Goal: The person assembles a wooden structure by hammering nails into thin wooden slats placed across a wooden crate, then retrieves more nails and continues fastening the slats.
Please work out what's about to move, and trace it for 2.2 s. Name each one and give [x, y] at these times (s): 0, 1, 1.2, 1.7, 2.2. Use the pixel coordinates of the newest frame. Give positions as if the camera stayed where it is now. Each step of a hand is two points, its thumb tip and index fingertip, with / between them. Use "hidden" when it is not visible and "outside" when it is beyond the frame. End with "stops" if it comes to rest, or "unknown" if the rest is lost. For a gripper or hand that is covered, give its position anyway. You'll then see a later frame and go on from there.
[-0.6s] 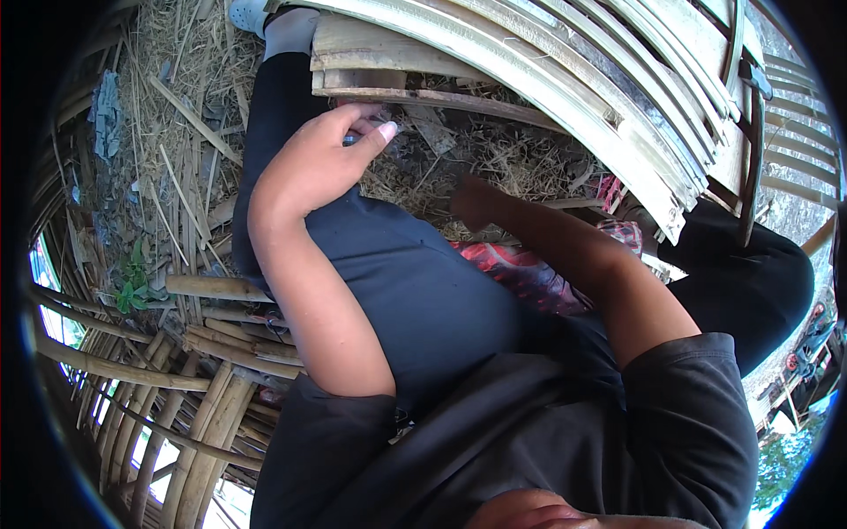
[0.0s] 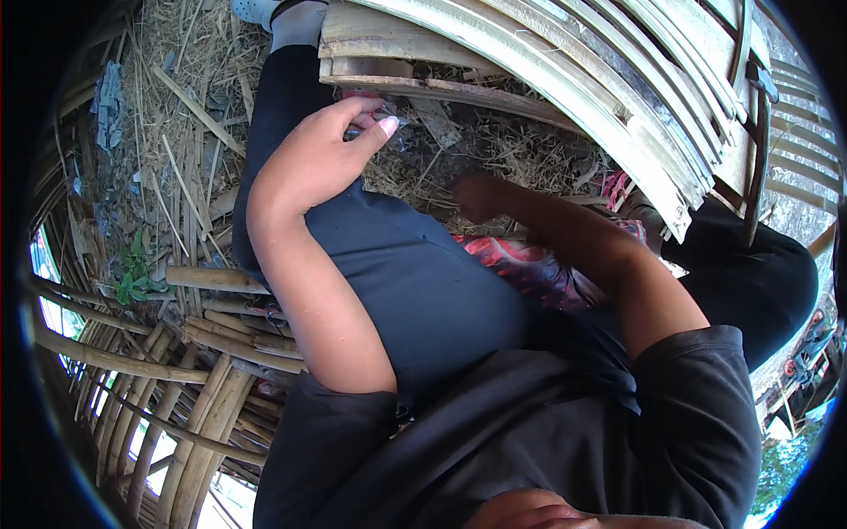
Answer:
left hand: [393, 123]/[380, 110] [394, 129]/[377, 113] [390, 130]/[374, 113] [383, 130]/[368, 123] [390, 130]/[375, 114]
right hand: [468, 211]/[469, 207] [448, 184]/[435, 175] [445, 198]/[438, 194] [480, 167]/[482, 162] [435, 207]/[419, 202]

